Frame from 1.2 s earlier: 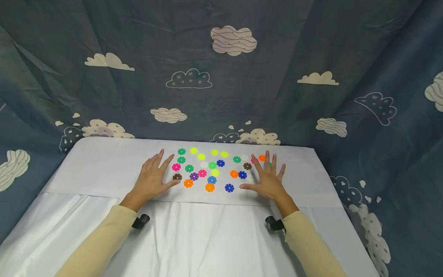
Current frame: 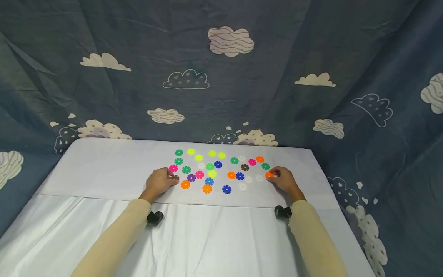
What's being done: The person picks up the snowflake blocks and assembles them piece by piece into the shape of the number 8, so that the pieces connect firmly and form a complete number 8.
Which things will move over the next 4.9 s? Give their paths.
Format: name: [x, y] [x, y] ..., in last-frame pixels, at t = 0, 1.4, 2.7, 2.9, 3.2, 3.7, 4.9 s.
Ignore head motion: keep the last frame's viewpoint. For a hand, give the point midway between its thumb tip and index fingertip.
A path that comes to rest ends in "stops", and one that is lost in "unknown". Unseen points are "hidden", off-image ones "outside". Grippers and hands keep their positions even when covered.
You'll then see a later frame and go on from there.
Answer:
brown snowflake block: [175, 178] [176, 169] [184, 164] [184, 163] [185, 163] [185, 164] [185, 185]
orange snowflake block: [269, 175] [270, 176] [193, 156] [190, 156] [190, 157] [189, 159] [187, 178]
left hand: [182, 178] [183, 167] [190, 162] [190, 162] [191, 162] [191, 162] [195, 177]
right hand: [274, 174] [275, 174] [201, 156] [199, 156] [197, 156] [198, 156] [210, 178]

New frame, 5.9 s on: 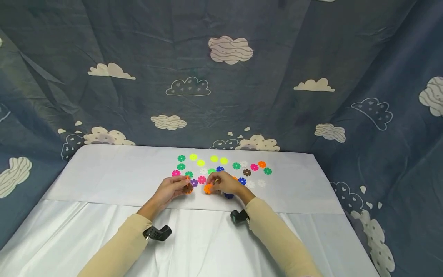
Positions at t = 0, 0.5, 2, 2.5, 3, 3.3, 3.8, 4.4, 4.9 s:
brown snowflake block: [188, 189] [189, 189] [192, 200] [190, 205] [191, 206] [192, 207] [193, 207] [192, 209] [190, 211]
orange snowflake block: [188, 181] [189, 179] [191, 194] [188, 199] [190, 200] [190, 200] [191, 201] [190, 203] [189, 205]
orange snowflake block: [208, 189] [195, 170] [190, 186] [188, 191] [188, 191] [188, 192] [190, 194] [189, 197] [188, 198]
light blue snowflake block: [211, 187] [211, 187] [211, 187] [211, 187] [210, 186] [209, 187] [192, 184] [191, 186] [191, 189]
left hand: [196, 179] [197, 179] [194, 184] [192, 187] [193, 189] stops
right hand: [215, 186] [202, 167] [196, 181] [209, 183] [217, 186] [216, 185] [201, 183] [199, 184] [198, 187]

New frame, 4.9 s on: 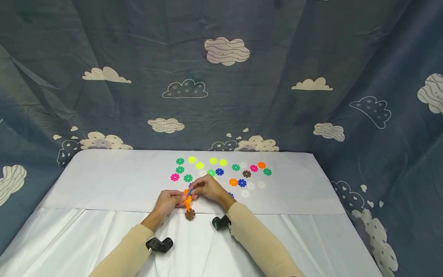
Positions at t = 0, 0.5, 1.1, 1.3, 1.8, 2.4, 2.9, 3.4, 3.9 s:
brown snowflake block: [190, 215] [196, 214] [198, 214] stops
orange snowflake block: [188, 209] [193, 208] stops
dark blue snowflake block: [231, 195] [231, 195] [231, 195] [231, 195] [228, 196] [204, 183] [192, 186] stops
left hand: [191, 195] [196, 196] [199, 194] [200, 194] stops
right hand: [198, 190] [199, 189] [202, 188] [217, 188] [233, 195] [211, 180] [199, 181] stops

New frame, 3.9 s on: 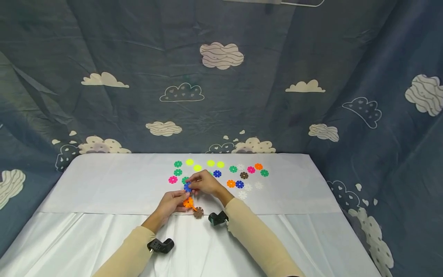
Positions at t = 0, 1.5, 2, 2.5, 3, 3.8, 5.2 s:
brown snowflake block: [198, 212] [197, 215] [204, 211] stops
white snowflake block: [242, 195] [242, 195] [242, 195] [242, 194] [242, 193] [195, 184] [186, 187]
right hand: [194, 183] [194, 186] [194, 187] [217, 182] [248, 192] [203, 182] [193, 183]

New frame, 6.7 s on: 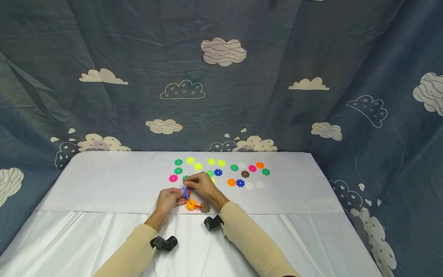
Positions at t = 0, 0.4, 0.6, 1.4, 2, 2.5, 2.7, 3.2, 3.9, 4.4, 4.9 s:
brown snowflake block: [205, 207] [206, 206] [207, 207] [203, 214] [209, 204] [208, 208] [208, 208] [209, 210] [215, 202] stops
orange snowflake block: [198, 206] [199, 207] [200, 207] [196, 213] [203, 207] [202, 209] [202, 208] [202, 211] [210, 205] stops
orange snowflake block: [190, 205] [192, 205] [193, 205] [190, 210] [195, 207] [195, 208] [195, 208] [195, 211] [203, 207] stops
light blue snowflake block: [188, 199] [189, 199] [189, 200] [187, 203] [190, 203] [190, 204] [190, 204] [191, 206] [196, 205] stops
dark blue snowflake block: [185, 192] [186, 193] [187, 195] [183, 198] [186, 199] [186, 199] [186, 199] [186, 201] [190, 202] stops
white snowflake block: [185, 188] [185, 188] [185, 188] [185, 191] [186, 192] [186, 191] [186, 191] [186, 193] [187, 195] [188, 198] [189, 198]
neon yellow snowflake block: [213, 180] [212, 180] [212, 181] [210, 181] [209, 178] [188, 180] [186, 182] [186, 185] [185, 188] [186, 192] [186, 191]
right hand: [191, 181] [191, 182] [190, 182] [216, 179] [214, 177] [195, 177] [193, 179] [194, 181] [193, 183] [198, 181] [237, 181]

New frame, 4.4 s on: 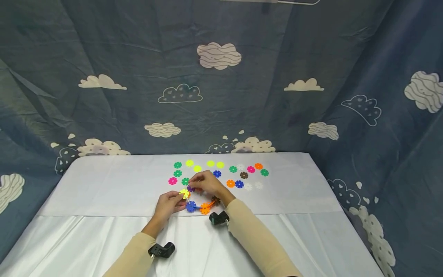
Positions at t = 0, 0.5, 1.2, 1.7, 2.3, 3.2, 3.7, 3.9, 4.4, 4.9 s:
orange snowflake block: [230, 184] [230, 183] [197, 184] [190, 185] [189, 187] [188, 190] stops
dark blue snowflake block: [239, 184] [239, 184] [239, 184] [239, 184] [239, 184] [239, 184] [239, 184] [239, 184] [238, 183] [205, 180]
right hand: [197, 183] [235, 182] [203, 180] [197, 181] [195, 181] [195, 184] [219, 177] [239, 178] [244, 181] [212, 177]

